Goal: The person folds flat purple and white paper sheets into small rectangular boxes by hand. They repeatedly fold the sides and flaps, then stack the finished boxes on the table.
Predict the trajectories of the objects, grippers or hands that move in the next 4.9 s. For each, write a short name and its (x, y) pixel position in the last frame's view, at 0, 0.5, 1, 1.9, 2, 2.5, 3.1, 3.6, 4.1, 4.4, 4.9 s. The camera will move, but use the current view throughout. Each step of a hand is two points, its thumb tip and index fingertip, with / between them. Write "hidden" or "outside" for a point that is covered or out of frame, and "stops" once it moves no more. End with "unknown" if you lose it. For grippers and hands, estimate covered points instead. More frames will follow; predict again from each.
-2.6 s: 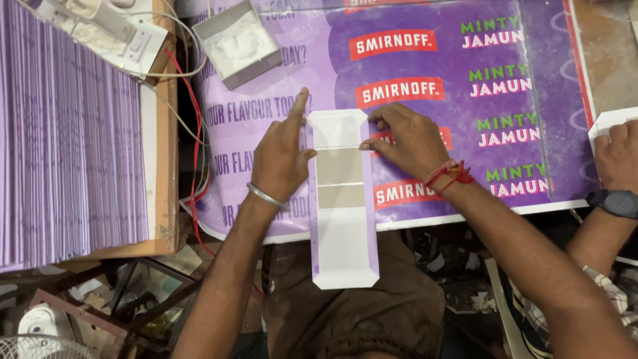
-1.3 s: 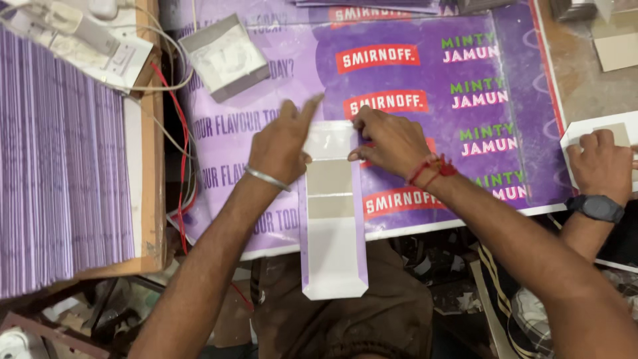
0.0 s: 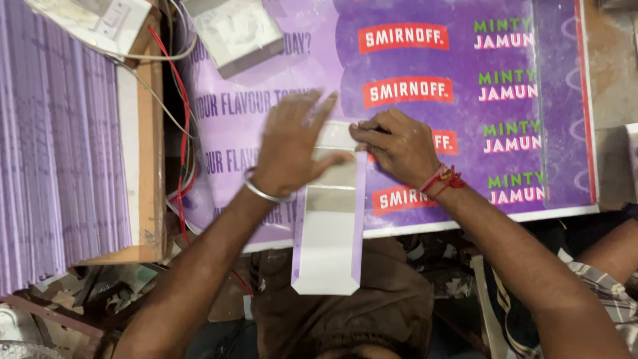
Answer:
purple-edged white paper sheet with two grey panels: (330, 207) (351, 221) (380, 246) (363, 191) (360, 188) (370, 212) (366, 225) (355, 201) (359, 234) (357, 235) (351, 220)
left hand: (347, 161)/(325, 112) (297, 221)/(275, 203) (292, 212)/(292, 174) (322, 162)/(302, 160) (316, 134)/(294, 138) (325, 227)/(306, 227) (307, 152)/(311, 79) (305, 147)/(311, 71) (307, 152)/(319, 82) (320, 151)/(294, 97) (313, 154)/(311, 118)
right hand: (360, 147)/(354, 134) (361, 142)/(360, 120) (420, 137)/(425, 134) (336, 186)/(343, 137) (334, 187)/(337, 142) (345, 184)/(341, 155) (362, 156)/(375, 120) (359, 154)/(371, 119) (361, 157)/(377, 112) (362, 160)/(383, 97) (360, 153)/(364, 123)

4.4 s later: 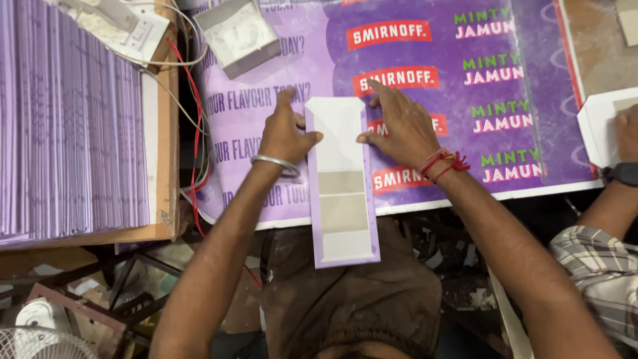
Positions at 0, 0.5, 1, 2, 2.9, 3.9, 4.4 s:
purple-edged white paper sheet with two grey panels: (341, 183) (335, 179) (333, 178) (368, 164) outside outside outside
left hand: (320, 138)/(296, 91) (314, 139)/(311, 108) (366, 154)/(343, 93) (341, 178)/(328, 139) (338, 134)/(328, 127) stops
right hand: (358, 142)/(371, 82) (357, 137)/(359, 111) (356, 129)/(355, 118) (406, 153)/(403, 144) outside outside/(397, 20) (385, 104)/(388, 114)

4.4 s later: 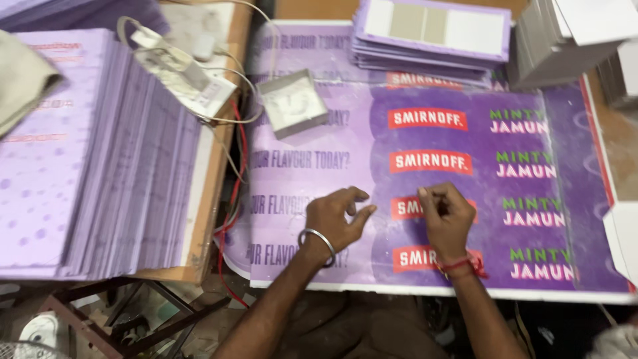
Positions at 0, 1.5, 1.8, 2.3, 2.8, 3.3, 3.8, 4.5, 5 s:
white and purple paper sheet with one grey panel: (623, 242) (623, 242) (623, 242) (623, 242) (458, 255) (444, 270) (408, 239) (388, 245) (397, 259)
left hand: (373, 209)/(364, 198) (374, 212)/(367, 203) (373, 209)/(366, 201) (369, 200)/(364, 195) (364, 195)/(353, 187) (355, 246)/(353, 220) (351, 221)/(345, 206) (383, 265)/(336, 217) (407, 314)/(401, 287)
right hand: (422, 187)/(424, 196) (425, 189)/(426, 198) (424, 188)/(425, 196) (410, 198)/(424, 188) (404, 311)/(407, 265) (391, 287)/(400, 232) (412, 237)/(411, 207) (408, 242)/(405, 222) (410, 243)/(408, 210)

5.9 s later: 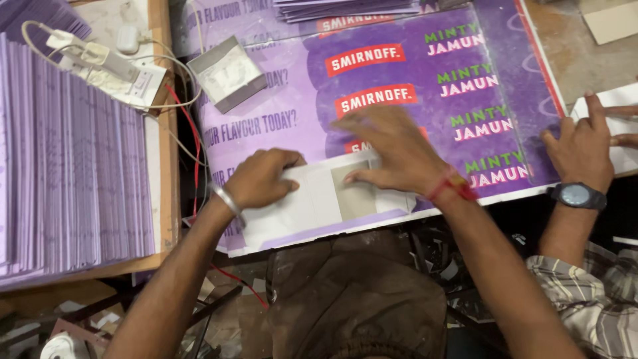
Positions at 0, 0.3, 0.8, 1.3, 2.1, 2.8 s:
white and purple paper sheet with one grey panel: (327, 197) (334, 191) (327, 180) (323, 174) (323, 191) (324, 197)
left hand: (297, 186)/(302, 172) (291, 185)/(295, 165) (286, 176)/(291, 162) (338, 188)/(306, 155) (352, 200)/(327, 160) (318, 210)/(275, 176)
right hand: (353, 180)/(346, 124) (359, 176)/(357, 149) (357, 185)/(353, 151) (361, 175)/(349, 156) (355, 187)/(352, 159) (355, 191)/(361, 171)

